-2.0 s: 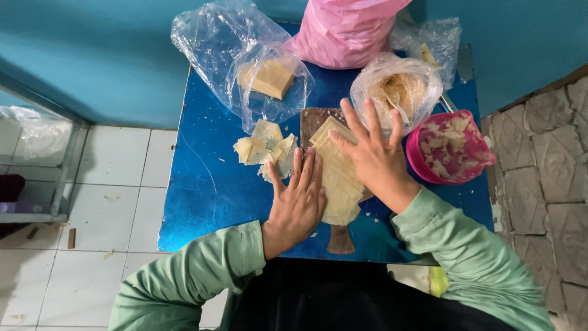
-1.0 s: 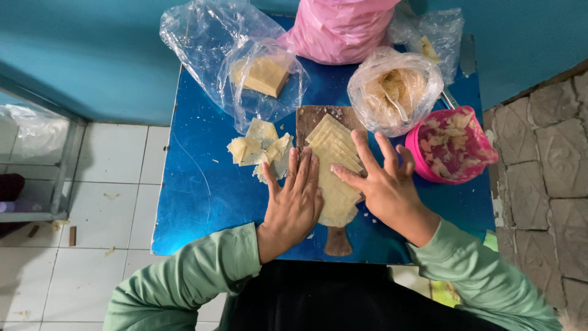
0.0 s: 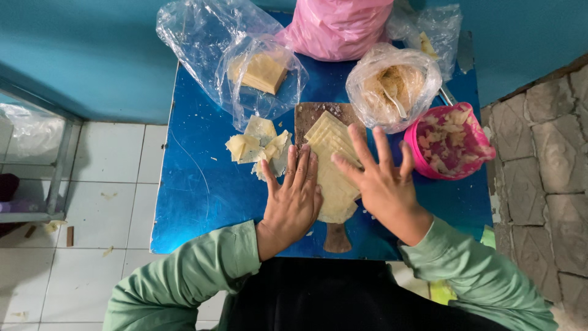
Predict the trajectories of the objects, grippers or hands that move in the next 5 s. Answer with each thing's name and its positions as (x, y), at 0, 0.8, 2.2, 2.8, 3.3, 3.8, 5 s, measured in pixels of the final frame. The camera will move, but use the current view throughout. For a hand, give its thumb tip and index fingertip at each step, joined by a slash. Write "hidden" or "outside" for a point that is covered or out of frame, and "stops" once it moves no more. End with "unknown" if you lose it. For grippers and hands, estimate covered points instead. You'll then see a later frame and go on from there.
small white plastic spoon: (394, 99) (394, 99) (394, 99) (394, 99) (395, 92) (406, 80) (363, 167)
left hand: (316, 191)/(311, 155) (319, 189)/(315, 152) (326, 167)/(317, 131) (318, 166)/(310, 132) (317, 165)/(312, 130) (321, 174)/(319, 149) (325, 180)/(309, 173)
right hand: (368, 170)/(336, 154) (420, 171)/(433, 144) (384, 183)/(380, 179) (373, 168)/(377, 168) (413, 96)/(409, 86) (433, 63)/(429, 65) (403, 166)/(397, 158)

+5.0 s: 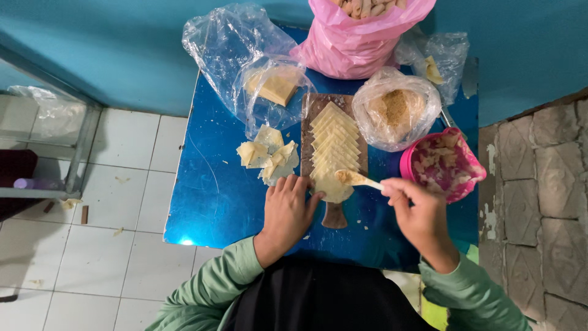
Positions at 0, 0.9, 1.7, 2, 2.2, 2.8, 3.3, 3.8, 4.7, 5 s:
small white plastic spoon: (360, 180) (413, 111) (405, 119) stops
thin square pastry wrapper: (334, 186) (342, 190) (339, 186) (332, 182) (330, 181) (335, 170) (333, 168) (331, 168) (330, 163) (334, 160)
left hand: (322, 195)/(308, 187) (334, 199)/(333, 187) (331, 188)/(334, 174) (324, 188)/(332, 176) (316, 191)/(328, 178) (330, 184)/(323, 181) (321, 178)/(328, 170) (323, 172)/(321, 169) (319, 170)/(323, 163) (319, 171)/(326, 162)
right hand: (391, 189)/(387, 181) (432, 126)/(428, 114) (350, 188)/(358, 174) (346, 183)/(352, 169) (342, 183)/(344, 172) (342, 185)/(339, 172) (343, 174)/(339, 168) (339, 170)/(338, 168) (342, 167)/(337, 163) (344, 166)/(340, 160)

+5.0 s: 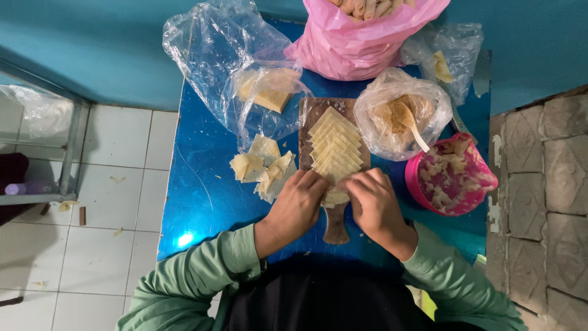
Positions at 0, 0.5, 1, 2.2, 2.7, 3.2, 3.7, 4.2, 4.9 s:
small white plastic spoon: (412, 127) (412, 127) (412, 127) (413, 132) (415, 120) (421, 119) (364, 182) (350, 192) (413, 133)
thin square pastry wrapper: (335, 187) (334, 184) (325, 183) (365, 151) outside hidden hidden hidden hidden
left hand: (320, 195)/(327, 185) (318, 196)/(324, 181) (325, 201)/(315, 177) (367, 171)/(369, 150) (397, 60)/(411, 26) (327, 206)/(318, 195) (322, 206)/(311, 200) (323, 204)/(318, 197) (331, 208)/(340, 182)
right hand: (347, 190)/(342, 184) (349, 190)/(339, 183) (340, 201)/(333, 178) (415, 164)/(421, 147) (437, 141)/(438, 129) (452, 130)/(445, 125) (395, 195)/(386, 188) (386, 219)/(375, 210) (352, 194)/(354, 184)

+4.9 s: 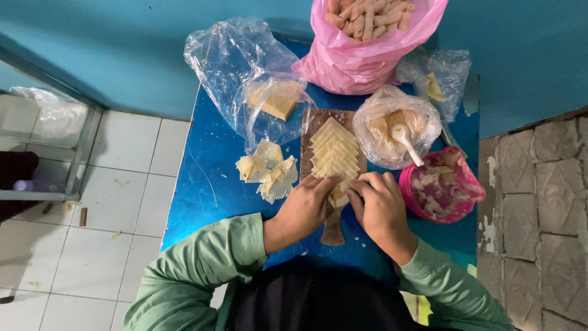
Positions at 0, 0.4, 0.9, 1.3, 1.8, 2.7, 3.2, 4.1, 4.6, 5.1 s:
thin square pastry wrapper: (338, 194) (337, 193) (337, 196) (337, 196) (336, 193) (336, 187) (335, 181) (333, 179) (330, 174) (319, 166)
left hand: (328, 204)/(337, 180) (332, 188)/(336, 174) (327, 196)/(332, 185) (333, 208)/(333, 182) (331, 192)/(327, 183) (322, 200)/(328, 183) (321, 198)/(327, 180) (318, 191)/(325, 178) (324, 183)/(323, 170) (322, 188)/(322, 168)
right hand: (347, 192)/(350, 183) (346, 185)/(347, 180) (343, 188)/(344, 181) (347, 198)/(340, 186) (341, 189)/(344, 183) (347, 186)/(340, 181) (344, 183)/(340, 178) (343, 179)/(337, 171) (339, 187)/(332, 171) (350, 164)/(350, 152)

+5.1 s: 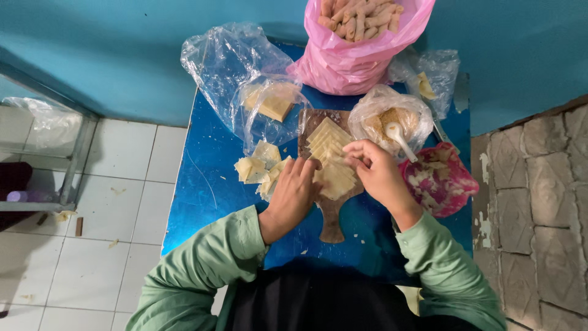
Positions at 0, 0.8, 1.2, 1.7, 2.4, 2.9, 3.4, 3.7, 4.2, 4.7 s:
small white plastic spoon: (400, 141) (401, 137) (413, 123) (404, 124) (355, 180) (360, 174) (386, 141) stops
thin square pastry wrapper: (316, 165) (364, 5) hidden hidden hidden hidden hidden hidden hidden hidden
left hand: (320, 185)/(319, 165) (367, 36)/outside (368, 113)/(367, 91) (347, 232)/(345, 173) (314, 192)/(304, 185) (317, 189)/(313, 185) (332, 193)/(331, 185) (329, 187)/(332, 174) (325, 182)/(327, 171) (329, 191)/(327, 176)
right hand: (347, 161)/(346, 149) (409, 153)/(410, 140) (428, 136)/(425, 133) (431, 124)/(425, 125) (380, 184)/(375, 179) (380, 197)/(376, 186) (354, 179)/(353, 167) (349, 186)/(353, 177) (339, 182)/(336, 175) (341, 184)/(335, 177)

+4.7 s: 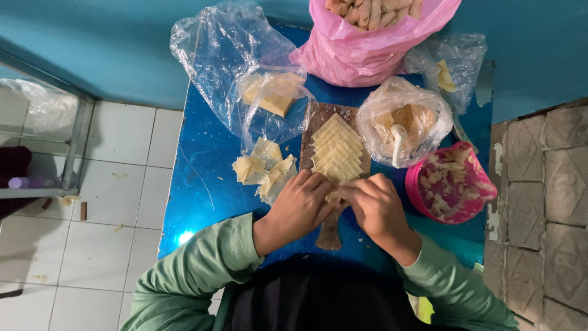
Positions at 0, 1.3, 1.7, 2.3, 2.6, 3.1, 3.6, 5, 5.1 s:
small white plastic spoon: (398, 143) (398, 143) (398, 143) (398, 143) (398, 143) (398, 143) (398, 143) (422, 145) (421, 141)
thin square pastry wrapper: (336, 193) (337, 183) (338, 176) (337, 173) (336, 173) (328, 168) (319, 167) hidden hidden
left hand: (334, 204)/(333, 187) (325, 195)/(326, 181) (322, 189)/(331, 176) (321, 195)/(330, 174) (319, 188)/(328, 174) (319, 184)/(324, 156) (325, 188)/(321, 165) (353, 176)/(349, 164) (340, 190)/(335, 176)
right hand: (348, 196)/(341, 188) (346, 185)/(344, 180) (349, 183)/(344, 177) (346, 174)/(339, 167) (341, 178)/(338, 170) (339, 187)/(331, 169) (362, 171)/(361, 151) (443, 147)/(434, 144) (450, 143)/(438, 139)

